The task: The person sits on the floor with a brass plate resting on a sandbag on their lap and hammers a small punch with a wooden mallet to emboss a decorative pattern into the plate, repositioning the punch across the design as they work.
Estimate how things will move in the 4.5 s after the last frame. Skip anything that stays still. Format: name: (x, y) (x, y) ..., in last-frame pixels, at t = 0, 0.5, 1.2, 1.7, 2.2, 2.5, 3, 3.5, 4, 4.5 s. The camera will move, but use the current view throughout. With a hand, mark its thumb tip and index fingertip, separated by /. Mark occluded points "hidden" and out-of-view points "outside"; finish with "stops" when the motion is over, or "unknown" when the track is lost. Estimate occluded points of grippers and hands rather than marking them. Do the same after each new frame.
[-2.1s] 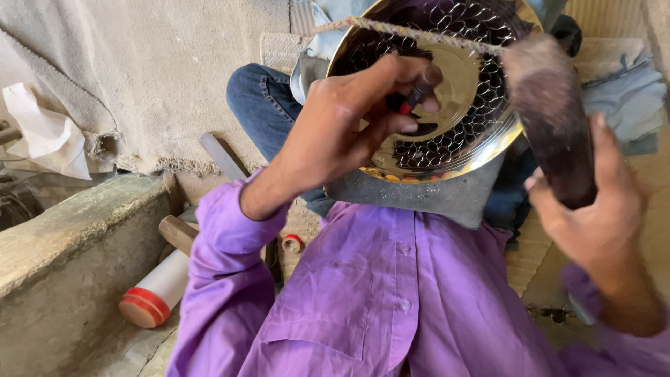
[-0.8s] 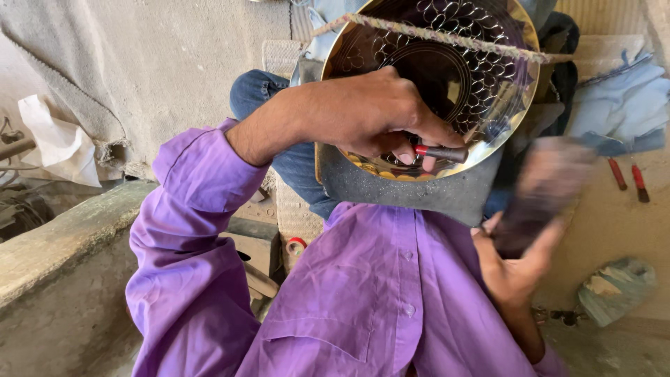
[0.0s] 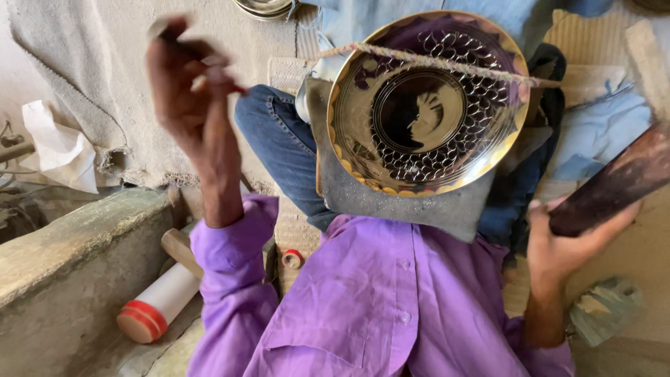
small metal punch with red band: (194, 54) hidden hidden hidden hidden hidden hidden hidden (257, 172) (356, 29)
dark wooden mallet: (612, 183) (561, 154) (570, 161) (577, 150) (573, 145) (571, 148) hidden hidden hidden hidden
left hand: (223, 58)/(193, 23) (264, 165)/(253, 164) (268, 178)/(259, 178) (269, 175)/(260, 173) (269, 178)/(259, 175) (271, 175)/(262, 172) (271, 167)/(263, 163) (267, 163)/(258, 160) (252, 146)/(251, 151) (374, 22)/outside
right hand: (536, 202)/(638, 191) (548, 156)/(572, 139) (555, 160)/(567, 159) (553, 162)/(579, 154) (564, 161)/(596, 150) (549, 170)/(579, 159) (552, 166)/(586, 151) (545, 175)/(581, 156) (535, 157)/(570, 126) (542, 92)/(562, 53)

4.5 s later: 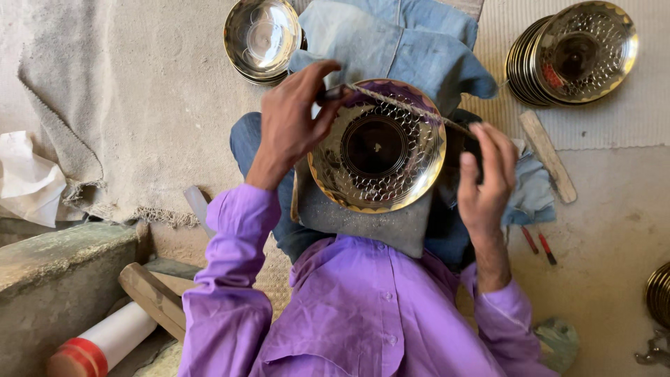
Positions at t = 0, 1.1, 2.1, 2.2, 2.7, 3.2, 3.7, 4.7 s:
small metal punch with red band: (331, 94) (342, 106) (323, 133) (324, 135) (298, 125) (373, 168) (365, 168) (365, 172)
dark wooden mallet: hidden hidden hidden hidden hidden hidden (562, 173) (508, 112)
left hand: (344, 91)/(336, 65) (345, 104)/(350, 83) (328, 119)/(324, 104) (327, 118)/(321, 106) (310, 137)/(296, 116) (384, 175)/(365, 150) (383, 177)/(363, 155) (381, 182)/(360, 159)
right hand: (466, 149)/(476, 123) (419, 147)/(443, 118) (443, 132)/(453, 110) (445, 132)/(452, 110) (500, 155)/(528, 129) (476, 243)/(489, 205) (528, 217)/(546, 182) (484, 166)/(521, 65)

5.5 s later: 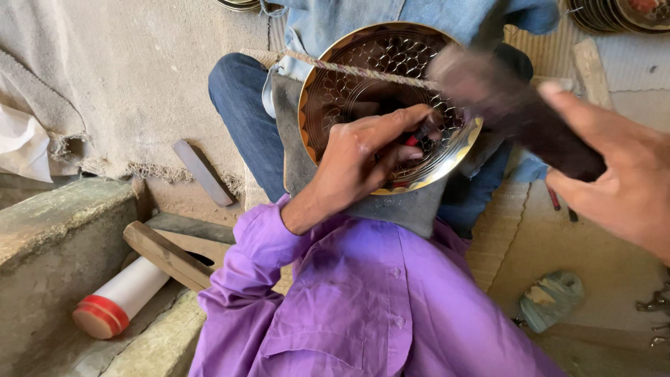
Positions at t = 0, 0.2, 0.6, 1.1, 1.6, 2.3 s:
small metal punch with red band: (423, 130) (431, 136) (440, 149) (447, 176) (414, 129) (378, 136)
dark wooden mallet: (518, 110) (530, 134) (521, 157) (525, 195) (542, 135) (465, 113)
left hand: (412, 149)/(425, 105) (416, 153)/(439, 113) (426, 164)/(455, 124) (413, 179)/(464, 164) (402, 151)/(418, 103) (389, 147)/(376, 113)
right hand: (550, 170)/(553, 89) (552, 186)/(586, 113) (536, 196)/(576, 138) (516, 212)/(560, 189) (540, 181)/(595, 141) (547, 144)/(487, 77)

